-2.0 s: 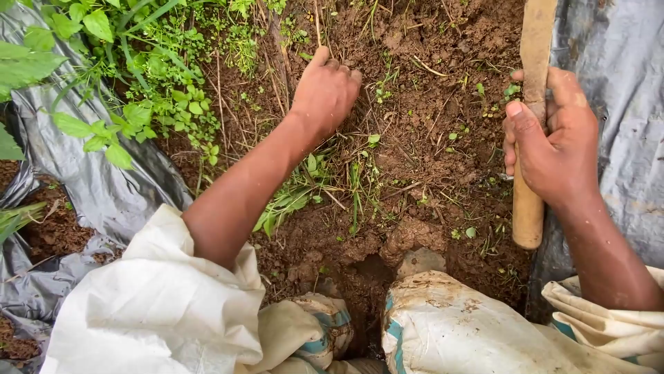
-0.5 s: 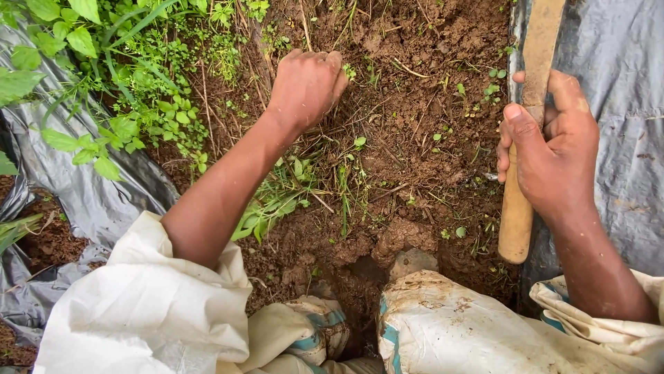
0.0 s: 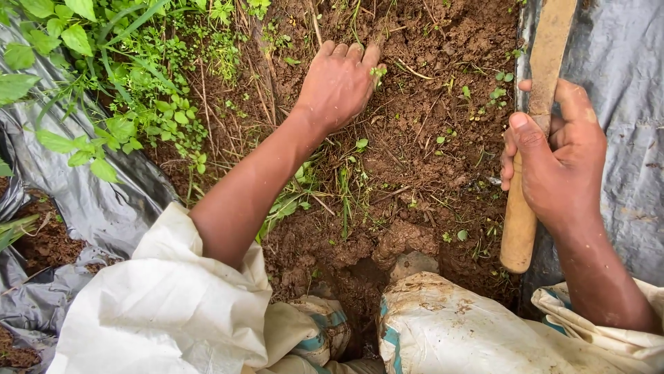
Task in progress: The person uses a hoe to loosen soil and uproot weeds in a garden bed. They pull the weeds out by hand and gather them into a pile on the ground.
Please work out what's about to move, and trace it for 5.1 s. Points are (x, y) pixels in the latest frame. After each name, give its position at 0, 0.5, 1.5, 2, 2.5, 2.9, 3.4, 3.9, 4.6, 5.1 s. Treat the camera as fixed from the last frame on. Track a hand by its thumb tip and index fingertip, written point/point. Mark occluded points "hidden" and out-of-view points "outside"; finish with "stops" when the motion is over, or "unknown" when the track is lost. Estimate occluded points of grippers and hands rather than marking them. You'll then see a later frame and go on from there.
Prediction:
curved hand hoe with wooden handle: (544, 81) (542, 81) (529, 83) (545, 79) (560, 78) (569, 78) (568, 79) (543, 82) (348, 142) (370, 171)
left hand: (378, 73)/(371, 47) (371, 73)/(372, 54) (295, 137)/(288, 131) (292, 124)/(270, 112) (365, 8)/outside (327, 4)/(348, 23) outside/(359, 9) (263, 119)/(271, 118) (249, 186)/(245, 171) (286, 195)/(291, 165)
right hand: (518, 112)/(522, 91) (517, 112)/(521, 90) (508, 114)/(510, 89) (520, 112)/(524, 88) (531, 111)/(538, 89) (538, 111)/(547, 86) (538, 111)/(546, 87) (517, 110)/(523, 87) (354, 166)/(351, 164) (376, 203)/(387, 177)

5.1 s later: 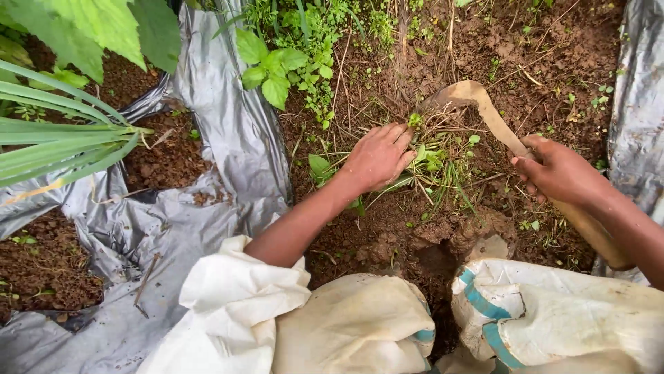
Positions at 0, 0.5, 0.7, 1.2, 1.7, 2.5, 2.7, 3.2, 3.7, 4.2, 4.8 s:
curved hand hoe with wooden handle: (508, 138) outside outside outside (511, 26) (489, 26) (479, 47) (484, 43) (477, 109) (467, 84) (490, 69)
pile of green weeds and grass: (417, 166) (415, 171) (414, 172) (396, 165) (396, 165) (396, 165) (396, 165) (396, 165) (396, 165) (396, 165) (410, 156)
left hand: (418, 154)/(413, 133) (419, 154)/(406, 144) (419, 147)/(410, 139) (402, 126)/(389, 113) (418, 44)/(413, 2) (365, 42)/(367, 17) (362, 42)/(362, 35) (356, 65)/(359, 73) (379, 110)/(383, 103) (391, 113)/(388, 94) (407, 140)/(394, 118)
right hand: (517, 163)/(518, 147) (603, 25)/(599, 36) (610, 0)/(605, 4) (529, 23)/(537, 26) (504, 59)/(507, 58) (477, 57)/(483, 57) (478, 73)/(482, 78) (482, 70)/(488, 73) (491, 132)/(485, 123) (482, 107)/(485, 111) (500, 99)/(507, 104)

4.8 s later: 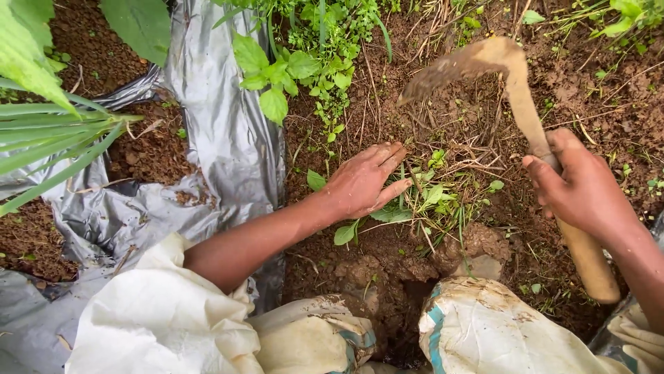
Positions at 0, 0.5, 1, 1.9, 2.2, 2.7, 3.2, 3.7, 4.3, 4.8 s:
curved hand hoe with wooden handle: (529, 123) (504, 41) (528, 60) (488, 61) (477, 55) (446, 74) (449, 80) (460, 60) (420, 83) (437, 68)
pile of green weeds and grass: (413, 192) (382, 194) stops
broad-leaved weed sprig: (272, 73) (272, 73) (232, 70) (262, 66) (246, 70) (244, 79) (235, 91) (249, 98) (246, 103) (249, 107)
left hand: (410, 183)/(405, 148) (358, 73)/(344, 18) (338, 65)/(321, 29) (290, 45)/(339, 24) (304, 59)/(328, 18) (306, 73)/(331, 37) (324, 81)/(312, 54) (314, 89)/(304, 57) (302, 86)/(296, 62) (306, 89)/(300, 65)
right hand: (530, 163)/(537, 170) (495, 86)/(501, 77) (534, 108)/(541, 96) (479, 96)/(479, 92) (461, 92)/(463, 91) (442, 107)/(444, 111) (443, 112)/(445, 114) (442, 101)/(448, 98) (427, 122)/(426, 118) (432, 104)/(435, 102)

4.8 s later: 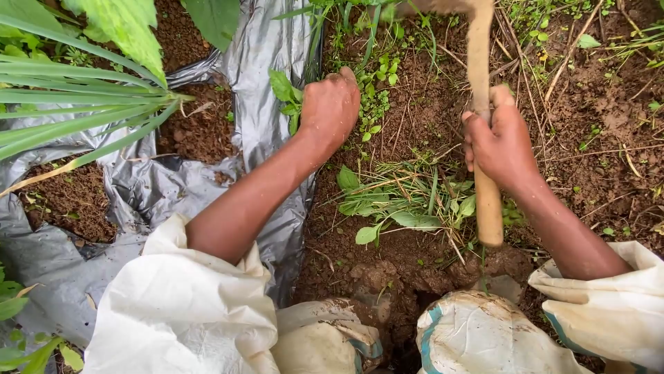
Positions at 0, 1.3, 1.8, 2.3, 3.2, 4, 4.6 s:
curved hand hoe with wooden handle: (479, 78) (514, 58) (514, 87) (545, 76) (476, 106) (504, 92) (493, 90)
broad-leaved weed sprig: (288, 98) (319, 127) (307, 104) (305, 86) (301, 95) (291, 179) (301, 190)
left hand: (345, 86)/(342, 63) (374, 117)/(377, 105) (392, 107)/(394, 41) (375, 88)/(397, 74) (364, 120)/(379, 108) (368, 160)/(367, 146) (390, 184)/(388, 147)
right hand: (470, 113)/(474, 112) (495, 101)/(502, 100) (501, 125)/(505, 122) (517, 111)/(524, 110) (482, 152)/(481, 145) (498, 129)/(505, 129) (488, 130)/(492, 129)

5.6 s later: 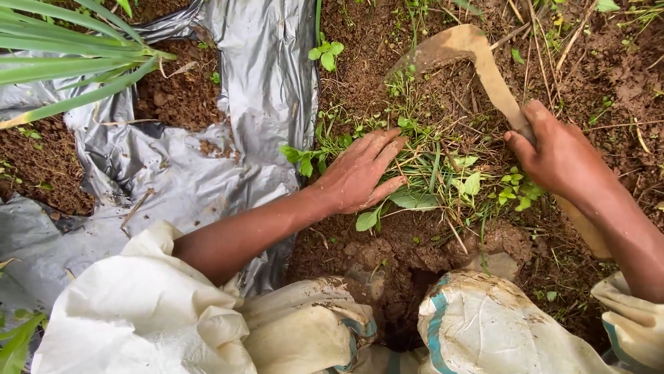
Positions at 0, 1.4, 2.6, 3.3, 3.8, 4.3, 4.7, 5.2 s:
curved hand hoe with wooden handle: (502, 98) (528, 90) (458, 87) (556, 84) (553, 96) stops
small round-leaved seedling: (327, 53) (327, 53) (327, 53) (327, 53) hidden hidden hidden (362, 69)
left hand: (405, 179)/(405, 136) (405, 185)/(402, 144) (405, 188)/(402, 145) (405, 168)/(401, 131) (327, 51)/(334, 43) (320, 54)/(339, 53) (307, 44)/(326, 29) (360, 77)/(369, 84)
right hand: (516, 137)/(519, 142) (542, 127)/(555, 128) (479, 118)/(480, 121) (551, 120)/(565, 116) (547, 131)/(568, 112) (546, 130)/(569, 107) (544, 130)/(568, 108) (543, 129)/(563, 110)

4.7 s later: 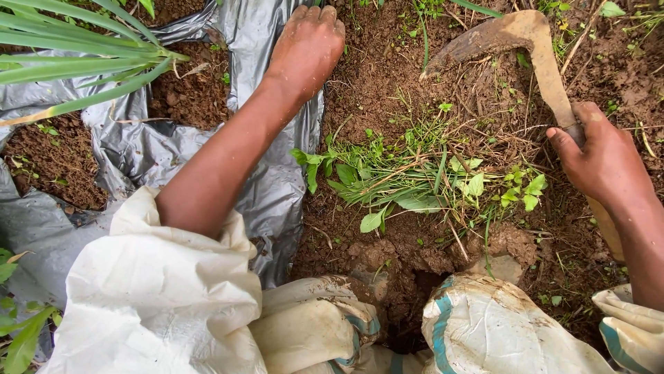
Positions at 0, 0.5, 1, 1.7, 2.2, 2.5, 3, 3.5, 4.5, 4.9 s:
curved hand hoe with wooden handle: (555, 97) (555, 97) outside (527, 156) (492, 127) (640, 155) (627, 132) (597, 39) (566, 45) (557, 53)
pile of green weeds and grass: (413, 175) (413, 175) (424, 178) (408, 148) (374, 132) (380, 129) (383, 122) (395, 148) (377, 146) (377, 146)
broad-leaved weed sprig: (311, 165) (311, 165) (311, 165) (305, 159) (279, 154) (278, 154) (280, 151) (280, 151) hidden hidden
left hand: (314, 45)/(333, 30) (366, 77)/(374, 83) (423, 159)/(417, 150) (394, 141)/(393, 146) (365, 137)/(360, 130) (371, 132)/(359, 123) (382, 117)/(366, 74) (409, 172)/(423, 116) outside (403, 3)/outside
right hand: (549, 130)/(573, 108) (548, 129)/(568, 111) (638, 199)/(655, 198) (546, 200)/(538, 173) (508, 167)/(502, 142) (625, 198)/(630, 180) (626, 177)/(629, 157) (577, 82)/(574, 77) (549, 86)/(550, 82) (542, 91)/(542, 90)

